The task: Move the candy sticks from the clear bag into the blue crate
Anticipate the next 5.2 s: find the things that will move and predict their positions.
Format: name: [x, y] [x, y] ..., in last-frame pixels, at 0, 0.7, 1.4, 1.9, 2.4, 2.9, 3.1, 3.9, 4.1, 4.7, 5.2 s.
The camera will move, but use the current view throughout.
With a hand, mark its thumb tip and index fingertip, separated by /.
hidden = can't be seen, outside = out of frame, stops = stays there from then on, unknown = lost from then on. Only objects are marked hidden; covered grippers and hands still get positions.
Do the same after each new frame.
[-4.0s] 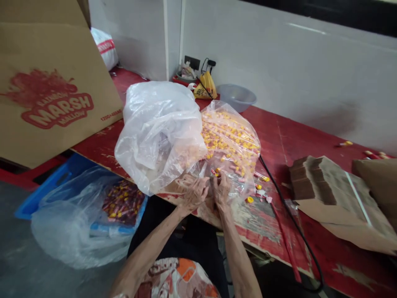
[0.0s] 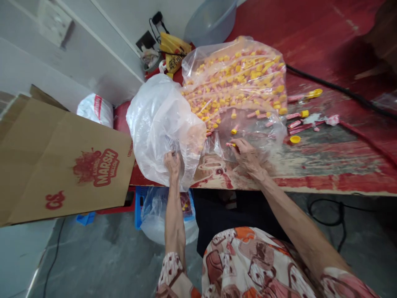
pink candy stick with yellow cap: [231, 145] [226, 148] [227, 147] [227, 146] [221, 149] [226, 153] [226, 153] [224, 157] [224, 157] stops
pink candy stick with yellow cap: [235, 130] [235, 130] [235, 130] [235, 130] [235, 130] [234, 131] [233, 133] [232, 136] [228, 139] stops
left hand: [176, 153]/[175, 151] [217, 142]/[213, 143] [234, 151]/[233, 150] [229, 146]/[226, 146] [228, 148]/[225, 149] [230, 148]/[229, 150] [231, 146]/[230, 144] [226, 151]/[229, 152] [228, 151]/[230, 146] [224, 150]/[224, 146] [221, 151]/[222, 147]
right hand: [232, 145]/[228, 145] [226, 147]/[226, 147] [247, 143]/[239, 138] [243, 142]/[236, 140] [237, 132]/[231, 127] [231, 132]/[229, 128] [230, 133]/[229, 130] [231, 139]/[227, 136] [229, 142]/[225, 141] [226, 138]/[222, 139] [226, 139]/[222, 142]

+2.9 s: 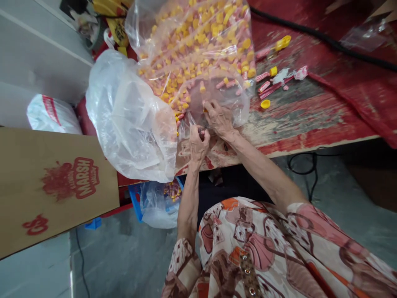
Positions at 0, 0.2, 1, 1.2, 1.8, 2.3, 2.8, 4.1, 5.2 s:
pink candy stick with yellow cap: [205, 108] [204, 110] [204, 114] [200, 118] [198, 117] [198, 120] [199, 122] stops
left hand: [204, 128]/[204, 130] [204, 126]/[203, 123] [201, 132]/[204, 132] [202, 132]/[204, 125] [197, 132]/[198, 127] [195, 134]/[196, 129] [195, 133]/[197, 128] [189, 147]/[189, 145] [192, 148]/[193, 146]
right hand: [203, 110]/[201, 106] [202, 111]/[200, 107] [205, 118]/[200, 115] [203, 121]/[199, 121] [198, 118]/[196, 120] [199, 119]/[197, 122] [199, 121]/[198, 124] [200, 123]/[198, 121] [201, 123]/[199, 124]

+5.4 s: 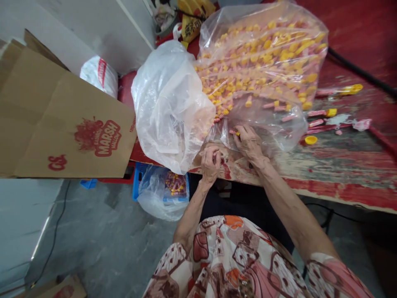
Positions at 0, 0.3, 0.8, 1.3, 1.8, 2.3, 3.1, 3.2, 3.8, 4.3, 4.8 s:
left hand: [217, 151]/[219, 150] [224, 148]/[225, 147] [226, 150]/[226, 149] [224, 151]/[224, 148] stops

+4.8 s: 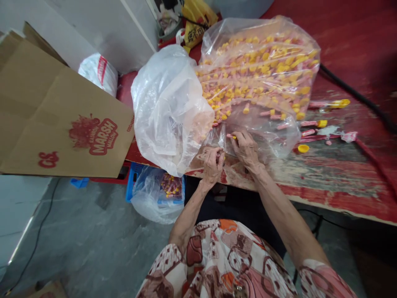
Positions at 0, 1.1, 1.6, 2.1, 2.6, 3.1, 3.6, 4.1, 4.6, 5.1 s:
left hand: [222, 153]/[222, 149] [228, 151]/[231, 148] [225, 153]/[227, 148] [226, 154]/[227, 148] [225, 154]/[228, 149] [226, 154]/[229, 149] [226, 154]/[229, 150] [227, 155]/[230, 150] [228, 156]/[231, 151] [226, 152]/[227, 146]

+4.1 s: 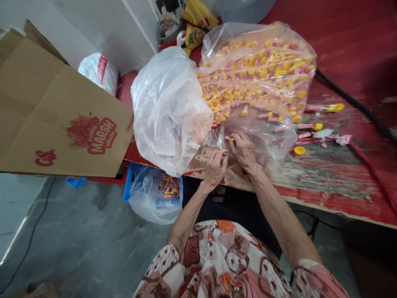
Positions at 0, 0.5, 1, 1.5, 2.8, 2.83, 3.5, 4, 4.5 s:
pink candy stick with yellow cap: [230, 138] [230, 138] [230, 137] [231, 138] [226, 145] [226, 145] [225, 144] [222, 148] [222, 147]
left hand: [225, 156]/[228, 151] [226, 157]/[229, 152] [224, 153]/[225, 148] [228, 152]/[231, 147] [203, 165]/[206, 156] [198, 166]/[200, 158] [174, 132]/[177, 127] [180, 135]/[180, 127] [194, 142]/[191, 135]
right hand: [228, 138]/[227, 140] [229, 138]/[227, 139] [230, 137]/[228, 139] [230, 137]/[228, 139] [224, 145]/[225, 146] [224, 144]/[226, 146] [222, 145]/[223, 146] [222, 147]/[220, 147] [218, 147]/[220, 148]

